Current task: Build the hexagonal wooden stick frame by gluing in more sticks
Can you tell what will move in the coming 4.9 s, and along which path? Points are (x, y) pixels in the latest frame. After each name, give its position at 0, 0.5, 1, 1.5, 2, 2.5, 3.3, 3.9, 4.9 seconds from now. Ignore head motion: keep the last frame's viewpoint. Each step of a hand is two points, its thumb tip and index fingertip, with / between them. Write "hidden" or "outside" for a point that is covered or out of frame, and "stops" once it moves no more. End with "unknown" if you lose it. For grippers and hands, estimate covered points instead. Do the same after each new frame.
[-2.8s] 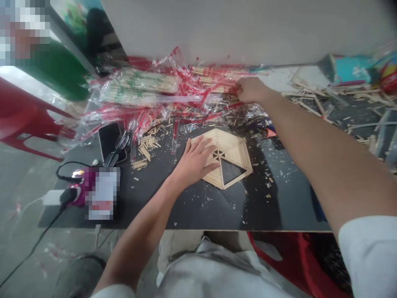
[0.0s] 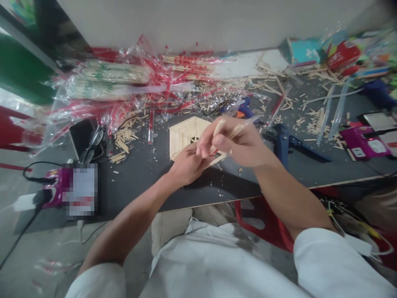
bunch of wooden chopsticks: (216, 134) (223, 142) (213, 139) (226, 125) (244, 101) (227, 116) (192, 124) (146, 123) (147, 134)
single wooden chopstick: hidden hidden hidden hidden hidden hidden (207, 127) (221, 126) (225, 112)
clear and red plastic wrapper: (215, 147) (210, 153) (204, 155) (202, 139) (163, 115) hidden hidden hidden hidden
left hand: (212, 158)/(211, 156) (214, 158)/(209, 158) (206, 157)/(206, 160) (196, 146)/(190, 152) (134, 123)/(138, 128) unknown
right hand: (214, 145)/(208, 150) (213, 133)/(228, 150) (188, 143)/(206, 156) (256, 96)/(230, 120) (307, 73)/(269, 99) (273, 84)/(243, 108) (224, 110)/(221, 122) (227, 117)/(229, 127) (232, 109)/(235, 112)

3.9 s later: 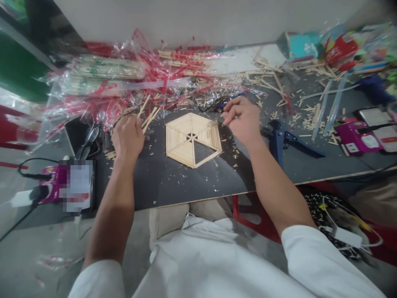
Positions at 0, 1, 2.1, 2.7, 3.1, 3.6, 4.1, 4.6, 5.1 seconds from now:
hexagonal wooden stick frame: (193, 140) (194, 139) (185, 132) stops
bunch of wooden chopsticks: (143, 120) (144, 131) stops
single wooden chopstick: (217, 123) (221, 109) (203, 122) (205, 120) (205, 122) (205, 122) (204, 127) (200, 132) (201, 148)
left hand: (139, 120)/(142, 124) (197, 155)/(196, 147) (175, 131)/(176, 126) (172, 131)/(176, 131) (174, 132)/(177, 133) (176, 134)/(179, 135) (178, 135)/(180, 137) (181, 138)/(182, 140) (182, 139)/(184, 142)
right hand: (223, 113)/(225, 124) (228, 105)/(231, 108) (217, 116)/(223, 118) (225, 103)/(230, 106) (228, 102)/(229, 108) (235, 96)/(236, 108) (216, 113)/(219, 118) (198, 132)/(203, 131) (202, 150)/(206, 150)

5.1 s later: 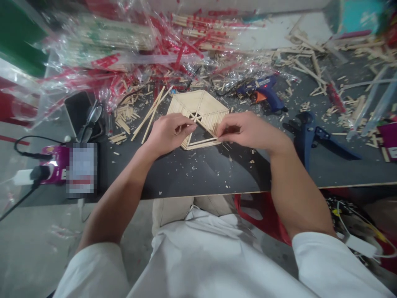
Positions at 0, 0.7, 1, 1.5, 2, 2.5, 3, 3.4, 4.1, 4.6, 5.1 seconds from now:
left hand: (194, 127)/(194, 129) (199, 134)/(194, 138) (199, 138)/(195, 141) (200, 140)/(194, 142) (200, 142)/(194, 143) (200, 142)/(193, 144) (200, 142)/(194, 143) (200, 141)/(193, 143) (199, 140)/(194, 143) (199, 140)/(193, 142) (214, 144)/(206, 144)

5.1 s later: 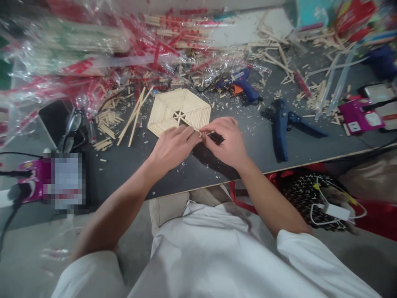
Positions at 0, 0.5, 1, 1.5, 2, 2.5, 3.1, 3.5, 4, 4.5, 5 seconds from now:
left hand: (199, 139)/(193, 140) (195, 140)/(191, 142) (197, 142)/(192, 143) (198, 141)/(192, 142) (197, 141)/(191, 143) (196, 142)/(190, 144) (195, 141)/(190, 143) (176, 124)/(176, 128) (184, 130)/(181, 138) (187, 135)/(178, 142) (188, 139)/(181, 142)

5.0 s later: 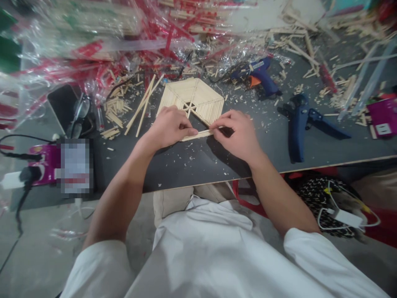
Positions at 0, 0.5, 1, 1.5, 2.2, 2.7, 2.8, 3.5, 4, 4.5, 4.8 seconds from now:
single wooden chopstick: (208, 131) (209, 131) (211, 130) (211, 130) (211, 130) (210, 130) (210, 129) (212, 130) (213, 131) (231, 120) (235, 123)
left hand: (197, 132)/(190, 135) (197, 131)/(191, 135) (197, 130)/(190, 135) (197, 130)/(189, 135) (196, 130)/(190, 134) (208, 133)/(200, 133) (209, 132)/(201, 132) (205, 132)/(201, 136) (208, 135)/(203, 138) (213, 132)/(210, 129) (216, 134)/(211, 132)
right hand: (214, 129)/(209, 130) (214, 129)/(209, 130) (216, 129)/(214, 129) (216, 129)/(215, 129) (215, 129)/(213, 130) (214, 129)/(208, 130) (214, 128)/(207, 130) (212, 132)/(208, 132) (214, 134)/(210, 135) (295, 130)/(328, 103) (295, 139)/(319, 121)

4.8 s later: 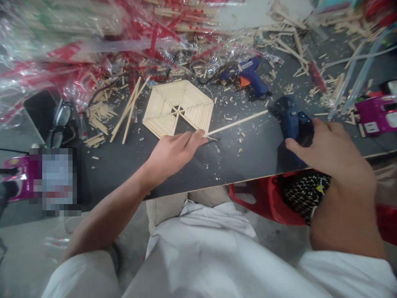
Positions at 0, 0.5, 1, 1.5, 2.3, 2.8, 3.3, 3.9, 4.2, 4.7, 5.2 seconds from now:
blue cutting pliers: (294, 127) (261, 152) (218, 143) (210, 143) (206, 138) (205, 138) (236, 144) (306, 133) (324, 127) stops
single wooden chopstick: (223, 128) (215, 116) (217, 115) (213, 117) (211, 115) (212, 111) (184, 126) (189, 132) (187, 125) (188, 126) (185, 133)
left hand: (204, 141)/(200, 137) (198, 134)/(188, 140) (197, 135)/(191, 139) (194, 134)/(189, 137) (192, 133)/(184, 141) (187, 132)/(182, 137) (184, 130)/(179, 133) (188, 136)/(181, 136) (181, 128)/(187, 125) (185, 126)/(181, 129) (180, 127)/(179, 130)
right hand: (286, 140)/(309, 121) (260, 168)/(261, 159) (219, 163)/(215, 149) (212, 162)/(212, 158) (210, 155)/(217, 166) (206, 153)/(215, 162) (231, 156)/(237, 165) (291, 143)/(307, 131) (270, 129)/(271, 120) (190, 123)/(192, 126) (197, 129)/(197, 131)

